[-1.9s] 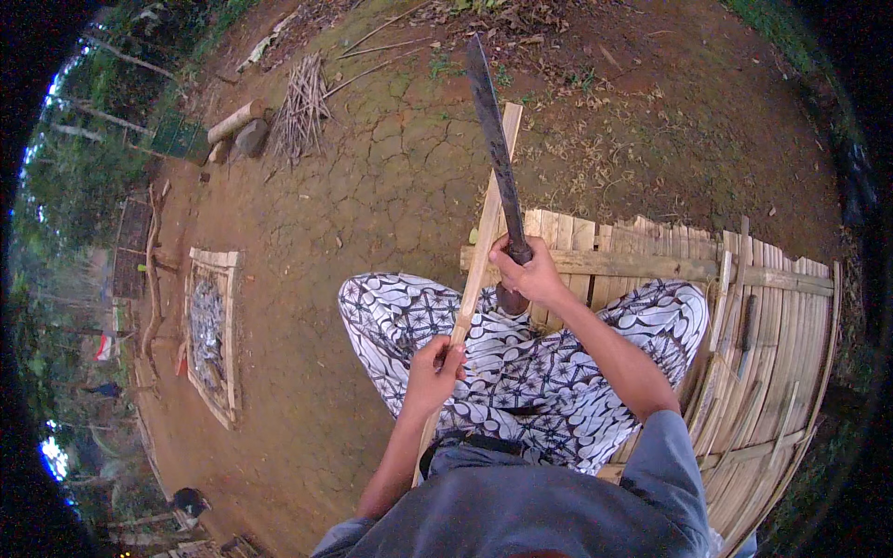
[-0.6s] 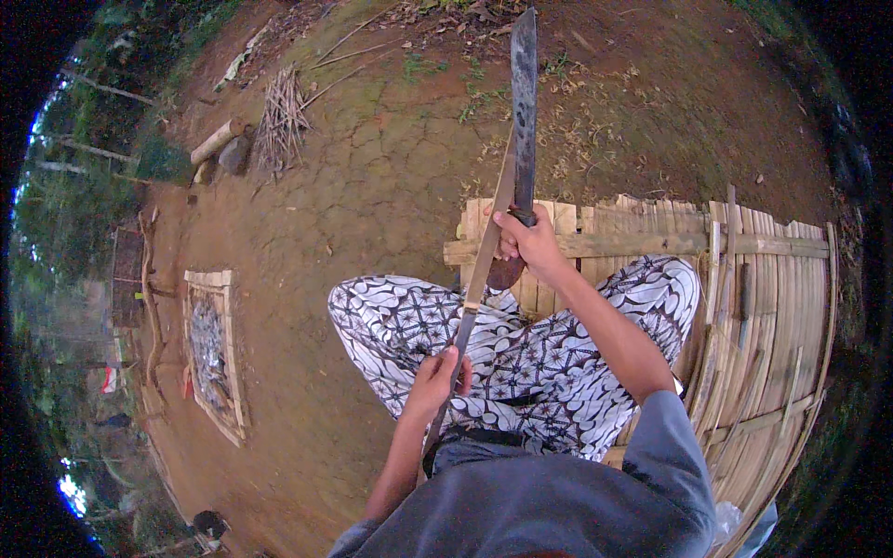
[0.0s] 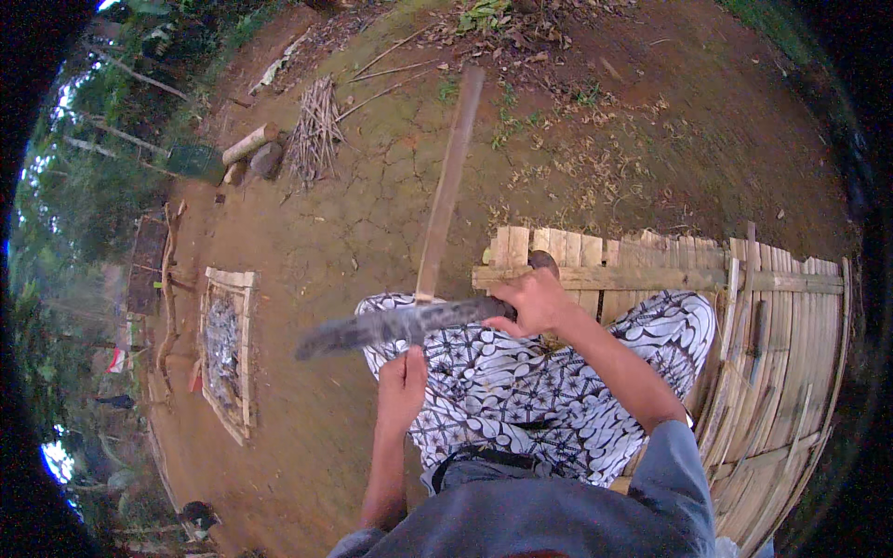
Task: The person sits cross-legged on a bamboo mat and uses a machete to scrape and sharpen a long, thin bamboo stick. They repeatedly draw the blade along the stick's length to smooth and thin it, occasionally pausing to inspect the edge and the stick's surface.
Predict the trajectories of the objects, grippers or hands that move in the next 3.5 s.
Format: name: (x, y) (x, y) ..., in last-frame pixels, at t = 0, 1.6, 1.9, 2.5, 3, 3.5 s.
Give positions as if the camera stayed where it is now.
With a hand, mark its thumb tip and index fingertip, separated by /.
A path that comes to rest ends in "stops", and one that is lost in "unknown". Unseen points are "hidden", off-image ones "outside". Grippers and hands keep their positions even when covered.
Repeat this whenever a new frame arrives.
dark machete with wooden handle: (426, 318) (439, 313) (484, 198) (427, 309) (421, 317) (424, 331)
long thin bamboo stick: (427, 279) (407, 278) (425, 292) (435, 285) (428, 280) (436, 291)
left hand: (415, 349)/(420, 379) (402, 354)/(413, 382) (416, 367)/(420, 396) (420, 354)/(421, 375) (419, 353)/(417, 373) (422, 361)/(419, 386)
right hand: (488, 316)/(499, 289) (491, 324)/(508, 292) (507, 258)/(526, 250) (484, 317)/(502, 292) (484, 316)/(504, 297) (484, 311)/(495, 286)

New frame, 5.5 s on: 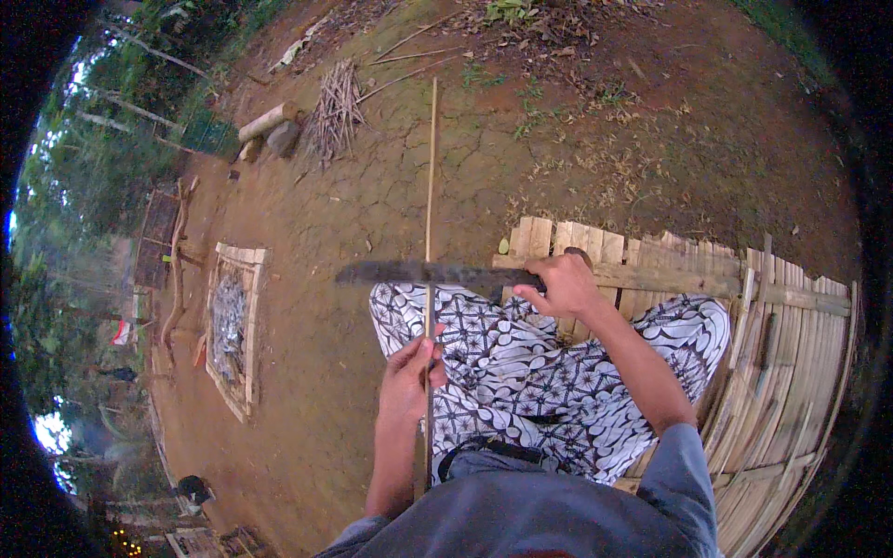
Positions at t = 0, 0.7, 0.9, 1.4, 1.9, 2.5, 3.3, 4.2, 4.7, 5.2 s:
dark machete with wooden handle: (460, 276) (455, 299) (443, 343) (460, 266) (480, 218) (455, 295) (476, 233) (454, 254) (437, 343) (474, 246)
long thin bamboo stick: (428, 279) (448, 271) (471, 273) (463, 268) (486, 271) (469, 280) (435, 288) (474, 285) (469, 288) (454, 293)
left hand: (425, 340)/(440, 333) (440, 337)/(446, 353) (454, 343)/(459, 362) (453, 330)/(459, 345) (466, 350)/(469, 366) (453, 340)/(458, 367) (427, 354)/(437, 377) (455, 360)/(462, 374) (456, 356)/(463, 373) (448, 363)/(453, 373)
right hand: (519, 293)/(535, 275) (518, 306)/(533, 283) (497, 339)/(508, 300) (514, 295)/(537, 273) (529, 268)/(547, 260) (512, 300)/(532, 280) (522, 263)/(539, 256) (517, 288)/(529, 272) (496, 336)/(515, 307) (525, 269)/(541, 257)

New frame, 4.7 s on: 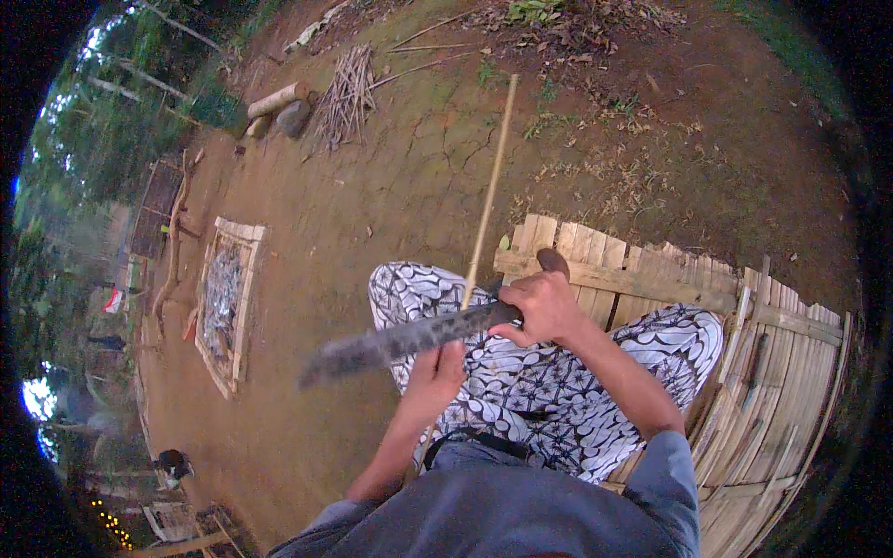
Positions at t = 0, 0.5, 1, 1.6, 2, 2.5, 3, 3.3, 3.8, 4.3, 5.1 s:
dark machete with wooden handle: (435, 331) (479, 238) (460, 281) (433, 344) (450, 345) (498, 234) (559, 168) (566, 213) (640, 147) (466, 276) (505, 217)
long thin bamboo stick: (472, 279) (456, 282) (456, 284) (487, 280) (501, 284) (478, 295) (492, 318) (481, 316) (415, 302) (458, 308) (477, 312)
left hand: (453, 345)/(459, 363) (445, 351)/(448, 362) (446, 340)/(443, 357) (467, 354)/(466, 366) (475, 351)/(469, 360) (462, 374)/(455, 387) (456, 387)/(455, 400) (452, 403)/(449, 414) (418, 353)/(421, 369) (442, 340)/(459, 352) (463, 365)/(468, 373)
right hand: (494, 328)/(515, 303) (529, 266)/(544, 256) (519, 297)/(537, 278) (491, 331)/(508, 302) (503, 313)/(520, 285) (544, 254)/(561, 251) (580, 202)/(594, 216) (573, 217)/(591, 220) (639, 202)/(626, 227) (510, 298)/(527, 283) (535, 262)/(552, 251)

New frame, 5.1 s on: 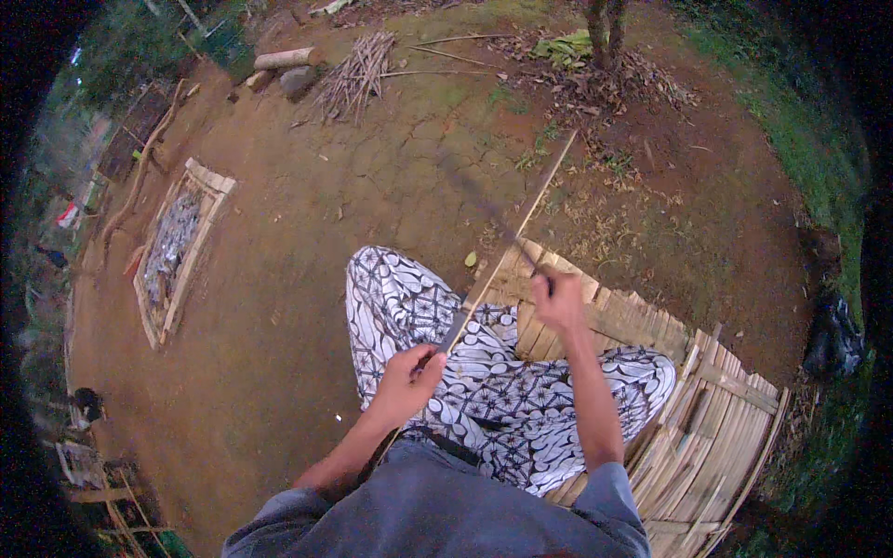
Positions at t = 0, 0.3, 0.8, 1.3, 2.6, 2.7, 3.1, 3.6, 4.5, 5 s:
dark machete with wooden handle: (505, 230) (565, 200) (473, 258) (447, 315) (584, 206) (592, 206) (605, 215) (590, 209) (452, 287) (444, 312)
long thin bamboo stick: (465, 310) (472, 325) (458, 306) (469, 314) (480, 322) (482, 338) (484, 350) (407, 273) (446, 313) (445, 296)
left hand: (442, 358)/(442, 367) (440, 379)/(441, 394) (430, 355)/(431, 375) (444, 362)/(442, 380) (434, 382)/(429, 386) (434, 393)/(427, 396) (431, 396)/(424, 400) (390, 313)/(397, 333) (415, 348)/(416, 363) (415, 341)/(415, 349)
right hand: (524, 277)/(538, 272) (567, 245)/(576, 252) (504, 299)/(521, 289) (511, 304)/(528, 293) (589, 247)/(570, 272) (599, 247)/(573, 270) (615, 249)/(577, 269) (593, 251)/(565, 275) (515, 290)/(529, 286) (498, 319)/(522, 303)

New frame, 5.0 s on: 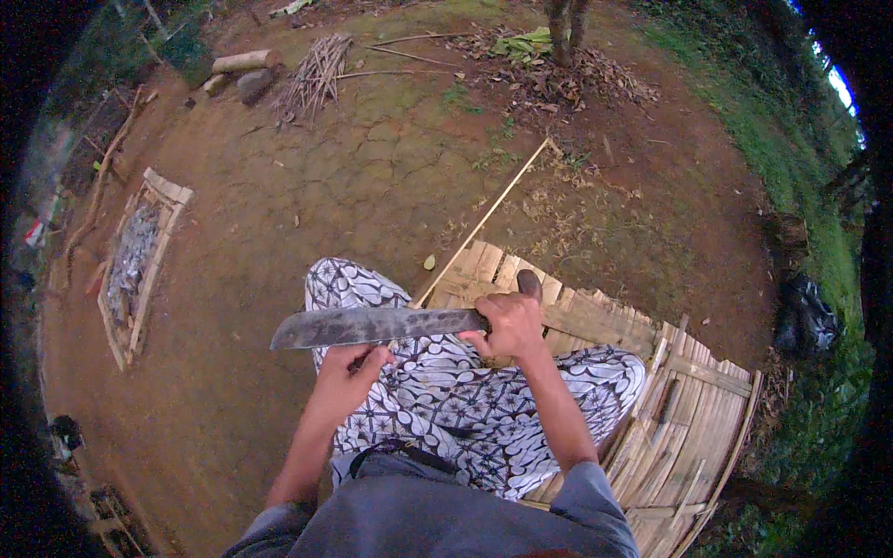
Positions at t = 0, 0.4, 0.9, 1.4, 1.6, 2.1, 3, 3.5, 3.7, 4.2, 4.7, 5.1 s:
dark machete with wooden handle: (412, 324) (449, 253) (418, 307) (436, 300) (579, 248) (523, 247) (528, 239) (615, 219) (583, 241) (437, 251) (429, 278) (439, 249)
long thin bamboo stick: (412, 310) (410, 321) (429, 312) (434, 319) (447, 378) (410, 322) (396, 313) (378, 304) (380, 306) (412, 298) (414, 301) (416, 287)
left hand: (384, 358)/(385, 364) (383, 363)/(391, 376) (397, 356)/(405, 366) (400, 368)/(401, 374) (398, 405)/(402, 406) (383, 359)/(394, 372) (355, 366)/(361, 373) (347, 353)/(356, 363) (357, 350)/(366, 362) (381, 336)/(394, 358) (388, 335)/(387, 350) (391, 332)/(394, 343)
right hand: (467, 329)/(490, 311) (489, 297)/(504, 289) (472, 312)/(492, 297) (495, 287)/(515, 282) (568, 229)/(566, 243) (526, 253)/(529, 266) (526, 253)/(539, 268) (599, 246)/(577, 269) (594, 247)/(577, 267) (478, 293)/(489, 284) (470, 305)/(487, 287) (474, 290)/(496, 291)

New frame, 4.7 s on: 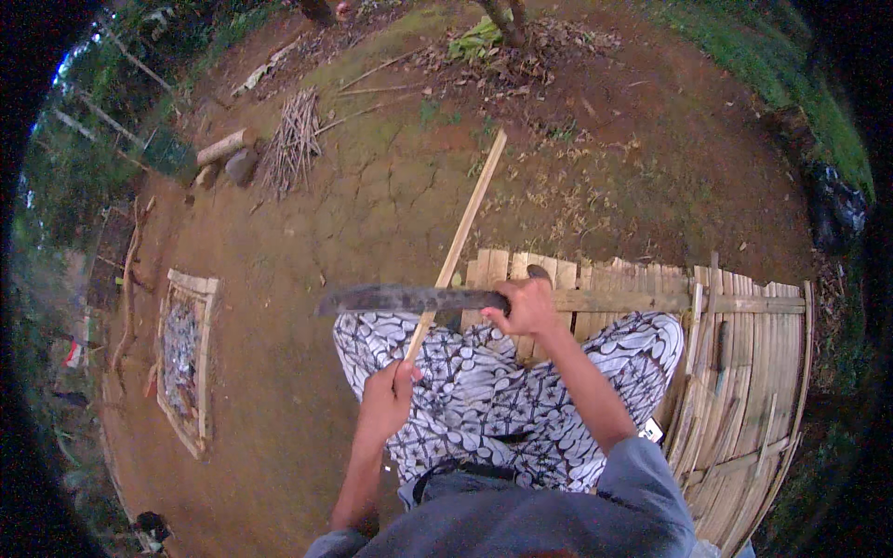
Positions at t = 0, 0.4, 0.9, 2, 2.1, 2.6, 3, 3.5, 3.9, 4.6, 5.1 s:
dark machete with wooden handle: (435, 300) (435, 270) (423, 319) (453, 258) (439, 291) (453, 289) (626, 174) (393, 314) (496, 249) (431, 251) (492, 203)
long thin bamboo stick: (423, 328) (420, 314) (442, 319) (437, 342) (439, 346) (431, 346) (362, 372) (415, 308) (420, 342) (398, 300) (395, 299)
left hand: (406, 365)/(412, 379) (408, 362)/(417, 371) (420, 368)/(428, 367) (411, 392)/(413, 386) (412, 397)/(414, 391) (394, 415)/(399, 406) (362, 411)/(364, 403) (416, 359)/(420, 372) (412, 400)/(417, 422) (395, 366)/(408, 391) (386, 360)/(408, 372)
right hand: (480, 314)/(495, 291) (479, 299)/(504, 292) (472, 327)/(495, 312) (497, 285)/(516, 271) (494, 298)/(511, 280) (506, 280)/(521, 268) (622, 198)/(598, 223) (450, 327)/(463, 298) (490, 270)/(495, 273) (473, 282)/(488, 279) (505, 255)/(503, 282)

